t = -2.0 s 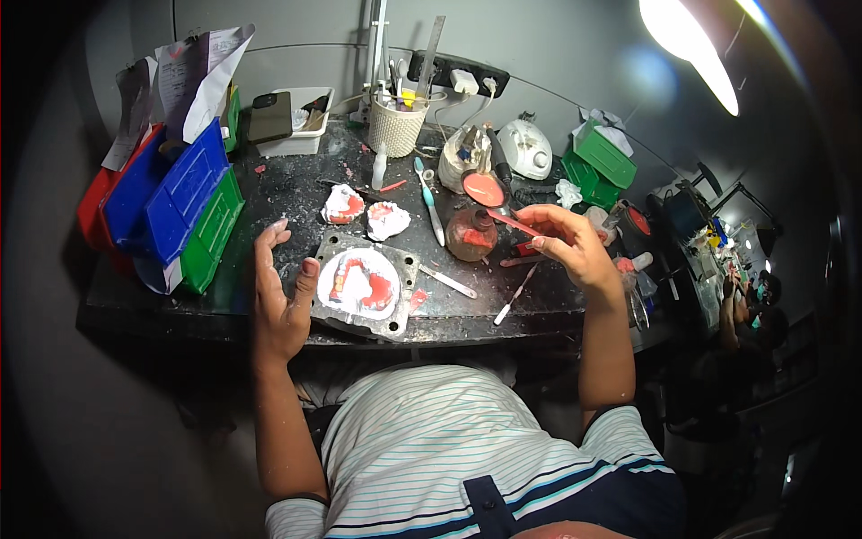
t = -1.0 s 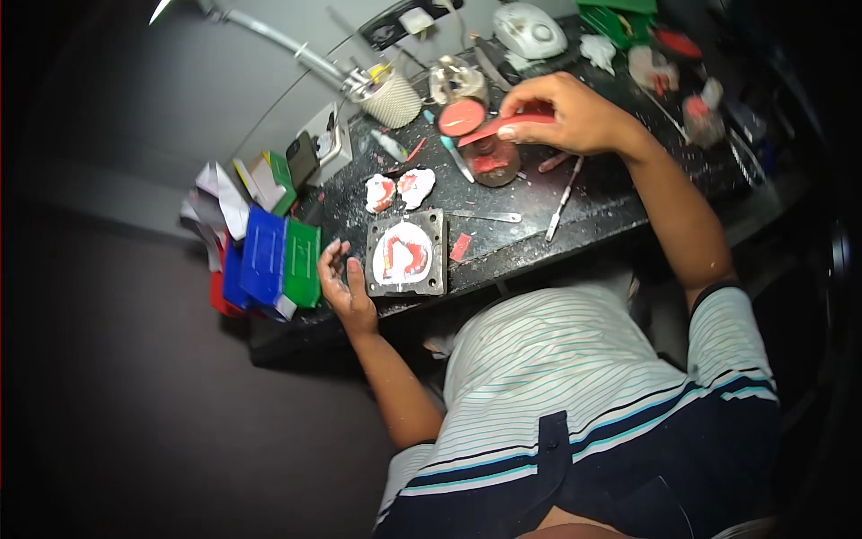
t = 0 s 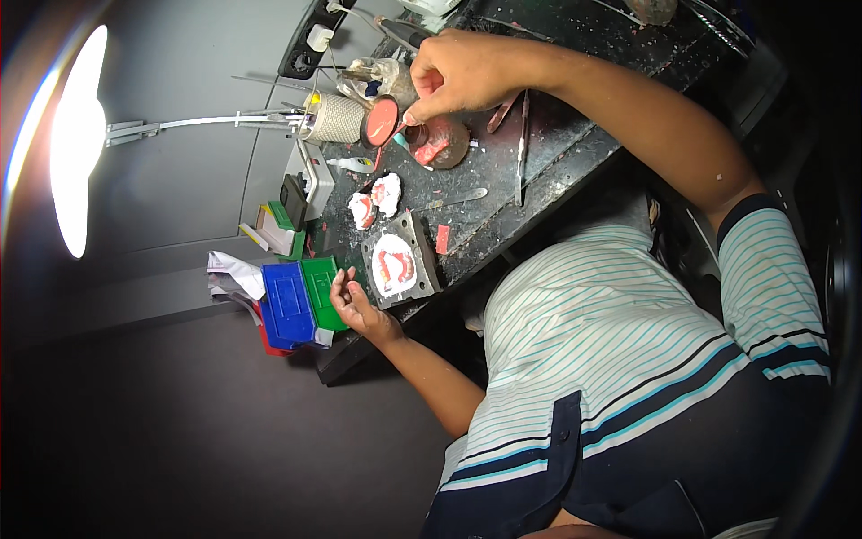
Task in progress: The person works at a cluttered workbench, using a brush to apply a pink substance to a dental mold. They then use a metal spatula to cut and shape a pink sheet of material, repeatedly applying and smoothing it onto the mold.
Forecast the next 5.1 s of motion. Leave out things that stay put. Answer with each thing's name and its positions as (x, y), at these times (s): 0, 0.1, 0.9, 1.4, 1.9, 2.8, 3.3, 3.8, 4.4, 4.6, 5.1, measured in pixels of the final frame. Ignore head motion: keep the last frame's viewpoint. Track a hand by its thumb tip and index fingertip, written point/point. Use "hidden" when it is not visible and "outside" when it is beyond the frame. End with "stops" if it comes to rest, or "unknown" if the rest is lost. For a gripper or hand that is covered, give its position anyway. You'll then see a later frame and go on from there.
pink wax sheet: (395, 132) (398, 129) (394, 132) (393, 130) (386, 138) (456, 73) (465, 100) (474, 68) (448, 93) (449, 99) (574, 168)
right hand: (416, 123)/(451, 101) (416, 124)/(450, 103) (415, 126)/(448, 102) (411, 125)/(448, 101) (398, 131)/(453, 104) (439, 45)/(450, 46) (433, 87)/(462, 91) (451, 68)/(467, 74) (426, 91)/(440, 97) (428, 96)/(439, 103) (521, 145)/(540, 134)

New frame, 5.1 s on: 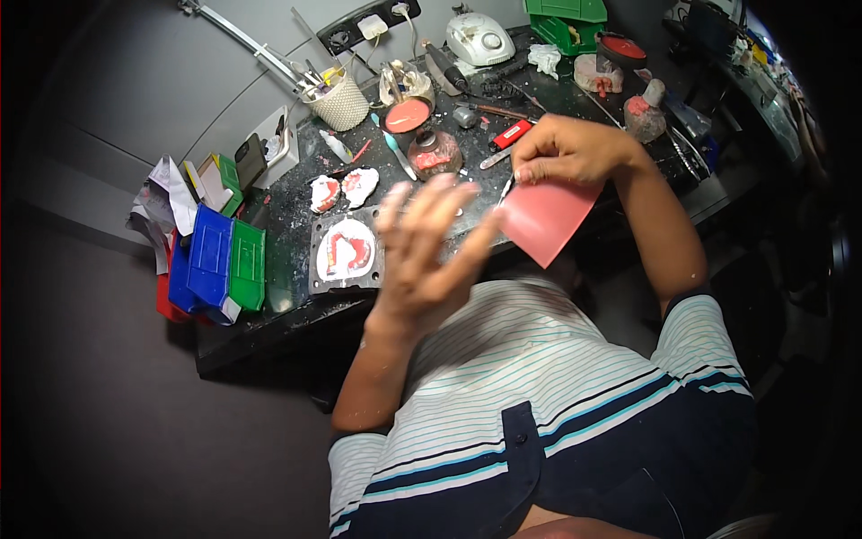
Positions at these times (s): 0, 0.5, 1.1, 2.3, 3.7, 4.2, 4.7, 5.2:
pink wax sheet: (548, 216) (518, 225) (562, 177) (555, 169) (555, 164) (557, 164) stops
slim metal wax carver: (508, 187) (470, 169) stops
left hand: (465, 237)/(477, 217) (502, 226)/(510, 213) (571, 228)/(570, 219) (560, 212)/(560, 204) (554, 219)/(558, 204) stops
right hand: (518, 183)/(528, 184) (504, 166)/(497, 154) (595, 225)/(595, 207) (579, 208)/(579, 202) (572, 207)/(573, 202) (574, 205)/(577, 203) (579, 204)/(586, 198) (581, 205)/(587, 197)

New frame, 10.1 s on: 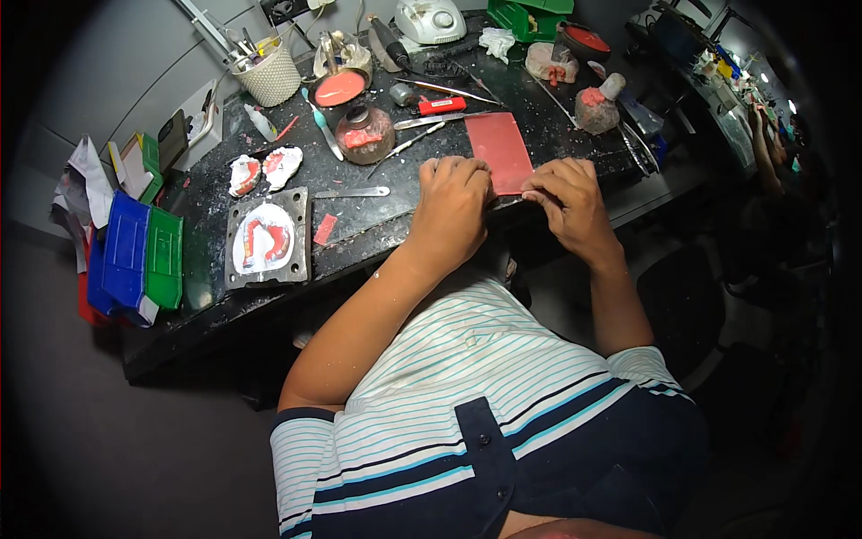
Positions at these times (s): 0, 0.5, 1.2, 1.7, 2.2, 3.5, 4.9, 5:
pink wax sheet: (501, 152) (510, 183) (499, 181) (504, 180) (500, 188) (506, 181) (507, 180) (498, 172)
flat metal wax knife: (436, 119) (436, 119) (442, 118) (566, 111) (532, 173) (552, 199) (523, 173) (519, 177)
left hand: (482, 196)/(489, 186) (501, 205)/(503, 186) (501, 214)/(478, 179) (500, 215)/(497, 162) (499, 212)/(493, 155) (503, 208)/(493, 150) (504, 189)/(494, 143) (504, 192)/(504, 158)
right hand: (528, 193)/(529, 185) (551, 201)/(550, 197) (477, 114)/(476, 109) (522, 123)/(525, 114) (512, 165)/(504, 151) (539, 188)/(533, 177) (539, 170)/(539, 164) (533, 177)/(532, 170)

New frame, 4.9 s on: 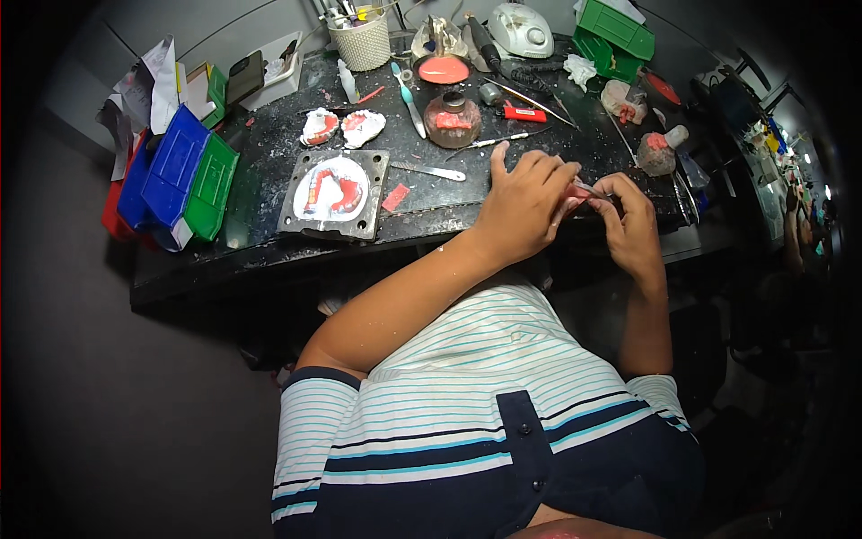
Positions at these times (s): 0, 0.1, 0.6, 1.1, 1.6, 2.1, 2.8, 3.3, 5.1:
pink wax sheet: (571, 197) (565, 187) (562, 193) (561, 191) (557, 194) (551, 196) (572, 169) (562, 184) (571, 170)
flat metal wax knife: (593, 193) (589, 195) (583, 192) (589, 195) (578, 185) (600, 153) stops
thin rolled pink wax strip: hidden hidden hidden hidden hidden hidden (606, 176) (507, 153) (507, 153)
left hand: (566, 205)/(568, 160) (565, 207)/(573, 176) (562, 194)/(560, 193) (571, 203)/(554, 200) (553, 193)/(553, 189) (542, 174)/(538, 172) (563, 183)/(555, 148) (563, 243)/(586, 235) (547, 210)/(556, 202)
right hand: (599, 196)/(599, 190) (593, 200)/(593, 194) (586, 194)/(584, 186) (581, 198)/(577, 188) (581, 187)/(582, 177) (565, 187)/(584, 170) (595, 175)/(596, 176) (593, 241)/(599, 225) (570, 213)/(576, 206)

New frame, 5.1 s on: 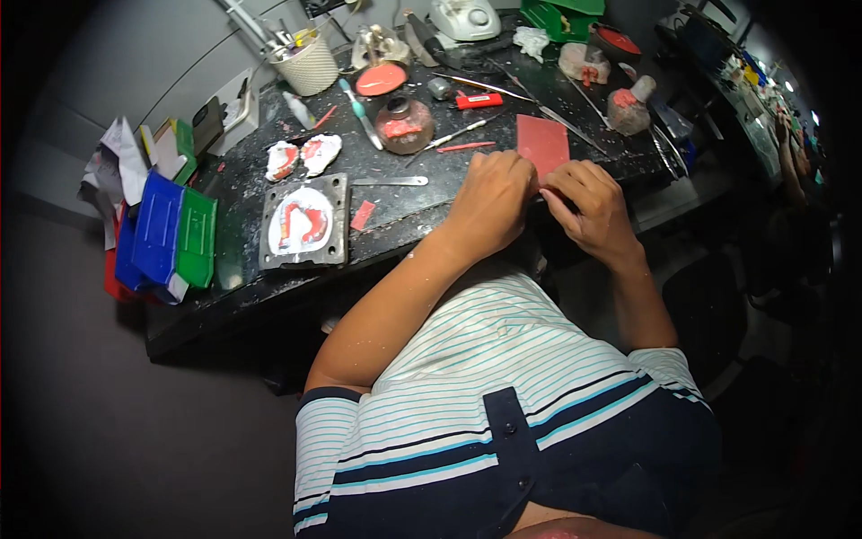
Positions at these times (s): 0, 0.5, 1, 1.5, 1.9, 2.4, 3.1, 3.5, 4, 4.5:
right hand: (549, 193)/(554, 185) (558, 191)/(560, 183) (564, 185)/(569, 179) (571, 184)/(574, 177) (576, 184)/(575, 175) (577, 183)/(577, 174) (578, 181)/(579, 173) (580, 179)/(585, 174) (567, 195)/(573, 188) (567, 192)/(569, 185)

